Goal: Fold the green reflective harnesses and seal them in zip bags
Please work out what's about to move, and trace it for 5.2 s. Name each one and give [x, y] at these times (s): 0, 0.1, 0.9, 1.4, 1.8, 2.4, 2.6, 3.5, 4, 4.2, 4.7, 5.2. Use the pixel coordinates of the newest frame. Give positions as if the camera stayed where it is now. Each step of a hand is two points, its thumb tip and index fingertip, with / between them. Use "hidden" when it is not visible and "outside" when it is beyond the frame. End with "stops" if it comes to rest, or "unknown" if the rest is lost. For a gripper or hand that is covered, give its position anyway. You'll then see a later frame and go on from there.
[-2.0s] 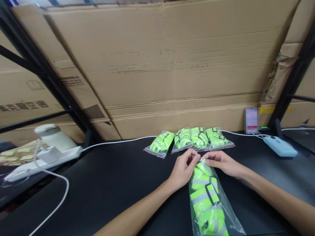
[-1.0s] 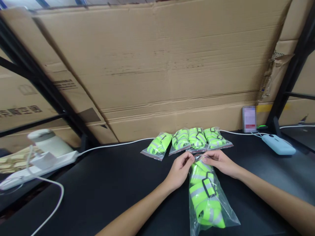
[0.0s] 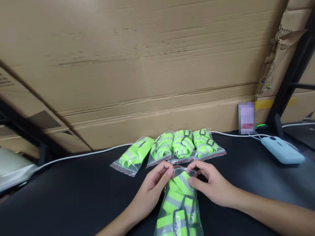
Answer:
zip bag packed with a green reflective harness: [180, 211] [180, 210] [180, 204] [180, 203] [181, 205] [180, 208] [180, 209] [179, 220] [175, 226] [173, 235] [168, 233] [167, 228]
left hand: [174, 169]/[173, 177] [173, 169]/[174, 174] [170, 175]/[176, 165] [171, 178]/[175, 172] [173, 174]/[179, 173] [170, 179]/[176, 177] [170, 177]/[172, 180] [170, 176]/[169, 178] [165, 178]/[163, 181] [160, 179]/[161, 183] [162, 180]/[169, 169] [164, 174]/[167, 178]
right hand: [188, 181]/[187, 175] [188, 180]/[186, 176] [191, 179]/[191, 171] [190, 179]/[187, 169] [189, 178]/[188, 179] [189, 177]/[187, 176] [188, 177]/[187, 176] [185, 177]/[188, 180] [179, 175]/[185, 184] [178, 177]/[184, 183] [179, 181]/[188, 184] [179, 180]/[186, 176]

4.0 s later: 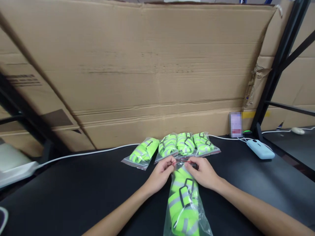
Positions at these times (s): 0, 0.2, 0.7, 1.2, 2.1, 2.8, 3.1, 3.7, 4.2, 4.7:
zip bag packed with a green reflective harness: [185, 200] [184, 203] [181, 201] [180, 198] [183, 176] [182, 168] [182, 173] [184, 174] [183, 173] [188, 191]
left hand: [175, 167]/[174, 170] [173, 167]/[173, 170] [175, 167]/[178, 160] [177, 162]/[177, 167] [175, 166]/[178, 158] [178, 173]/[173, 153] [174, 171]/[176, 167] [176, 174]/[181, 172] [176, 169]/[180, 169] [173, 162]/[172, 165]
right hand: [185, 165]/[190, 172] [186, 166]/[190, 170] [188, 166]/[194, 169] [189, 164]/[191, 165] [197, 155]/[200, 152] [191, 165]/[188, 157] [189, 177]/[187, 159] [188, 173]/[187, 165] [188, 170]/[187, 163] [192, 158]/[189, 157]

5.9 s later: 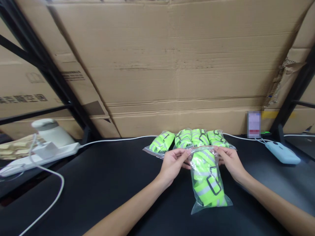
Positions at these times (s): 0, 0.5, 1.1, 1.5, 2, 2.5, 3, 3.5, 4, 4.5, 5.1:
zip bag packed with a green reflective harness: [207, 178] [207, 181] [209, 191] [209, 193] [209, 197] [210, 199] [209, 200] [210, 201] [210, 197] stops
left hand: [193, 150]/[191, 155] [195, 153]/[193, 157] [198, 157]/[194, 164] [198, 158]/[196, 167] [201, 161]/[198, 167] [203, 163]/[199, 169] [204, 164]/[201, 168] [204, 163]/[201, 168] [201, 161]/[196, 168] [202, 161]/[201, 169] [201, 159]/[200, 169]
right hand: [214, 147]/[208, 151] [213, 148]/[210, 154] [209, 153]/[210, 159] [206, 158]/[205, 162] [204, 161]/[204, 166] [203, 162]/[202, 167] [202, 163]/[202, 168] [202, 164]/[203, 168] [203, 162]/[203, 166] [203, 162]/[204, 165] [205, 159]/[202, 162]

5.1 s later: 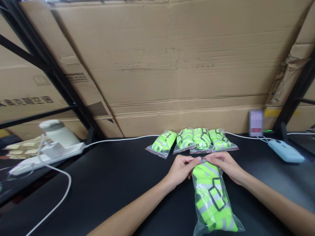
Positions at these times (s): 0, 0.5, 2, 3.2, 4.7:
zip bag packed with a green reflective harness: [213, 195] [204, 172] [211, 133] stops
green reflective harness: [164, 142] [164, 142] [166, 139] hidden [191, 132]
clear zip bag: [163, 144] [163, 144] [166, 141] hidden [191, 133]
left hand: [203, 158]/[202, 168] [187, 143]/[195, 149] [174, 140]/[173, 140] unknown
right hand: [207, 158]/[204, 161] [207, 162]/[208, 164] [220, 144]/[219, 137] [212, 154]/[208, 152] [216, 153]/[215, 135]

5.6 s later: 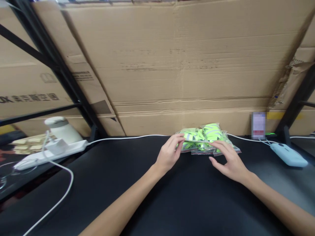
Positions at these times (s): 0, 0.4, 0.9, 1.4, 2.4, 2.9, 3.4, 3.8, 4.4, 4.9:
green reflective harness: [193, 136] [198, 168] [208, 170] [212, 175] [227, 193] [229, 194] [232, 199] [228, 194] [220, 192] [221, 189]
clear zip bag: [193, 138] [198, 168] [207, 170] [211, 177] [225, 193] [227, 195] [229, 199] [226, 195] [218, 193] [219, 191]
left hand: [182, 142]/[185, 140] [183, 142]/[182, 145] [190, 152]/[188, 153] [196, 158]/[194, 162] [208, 170]/[200, 174] [208, 166]/[204, 173] [209, 166]/[205, 174] [209, 163]/[202, 169] [203, 159]/[195, 164] [201, 166]/[204, 169]
right hand: [212, 157]/[209, 144] [204, 186]/[199, 154] [210, 158]/[203, 153] [212, 160]/[209, 154] [211, 167]/[203, 166] [209, 164]/[209, 169] [209, 169]/[209, 169] [210, 165]/[208, 168] [209, 167]/[208, 170] [210, 166]/[206, 164]

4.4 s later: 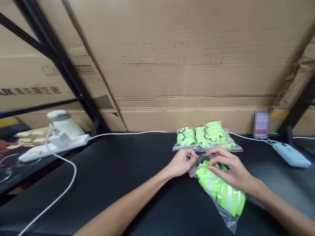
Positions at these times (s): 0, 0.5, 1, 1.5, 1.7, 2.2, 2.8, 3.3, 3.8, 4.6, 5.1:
green reflective harness: [221, 188] [223, 185] [209, 166] [209, 154] [209, 156] [205, 150] [199, 142] [153, 140] [161, 142] [158, 150] [159, 150]
clear zip bag: [220, 189] [221, 187] [208, 167] [211, 156] [210, 157] [207, 151] [213, 145] [226, 144] [220, 151] [250, 187] [261, 157]
left hand: [205, 156]/[196, 161] [203, 163]/[205, 166] [194, 157]/[198, 153] [191, 156]/[194, 154] [192, 155]/[193, 155] [191, 147]/[189, 149] [182, 139]/[182, 141] [147, 123]/[147, 125] [145, 117]/[149, 124] [155, 143]/[156, 142] [158, 142]/[156, 142]
right hand: [211, 164]/[210, 167] [211, 163]/[207, 161] [215, 177]/[224, 166] [223, 143]/[219, 137] [223, 142]/[220, 143] [225, 140]/[223, 142] [231, 134]/[229, 136] [238, 131]/[235, 135] [230, 136]/[229, 139] [237, 153]/[239, 158] [249, 135]/[246, 133]

